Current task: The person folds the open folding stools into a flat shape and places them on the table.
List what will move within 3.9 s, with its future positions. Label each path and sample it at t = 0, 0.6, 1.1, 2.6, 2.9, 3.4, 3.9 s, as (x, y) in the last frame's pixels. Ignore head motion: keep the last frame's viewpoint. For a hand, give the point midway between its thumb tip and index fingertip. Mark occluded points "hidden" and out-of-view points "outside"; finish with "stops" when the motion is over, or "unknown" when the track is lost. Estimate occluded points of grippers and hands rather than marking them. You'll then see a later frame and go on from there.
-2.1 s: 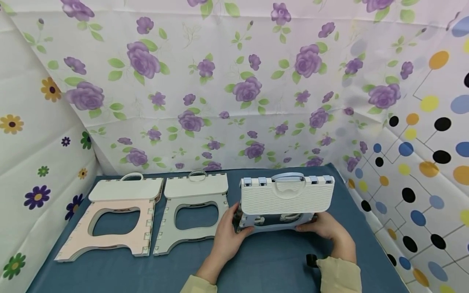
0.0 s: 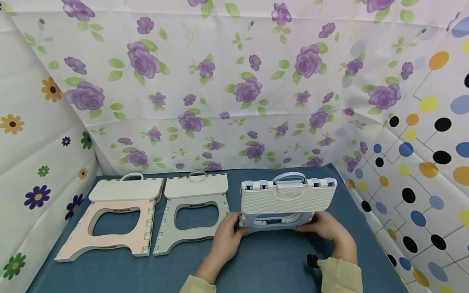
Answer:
blue folding stool with white seat: (286, 204) (281, 197) (275, 196) (272, 203) stops

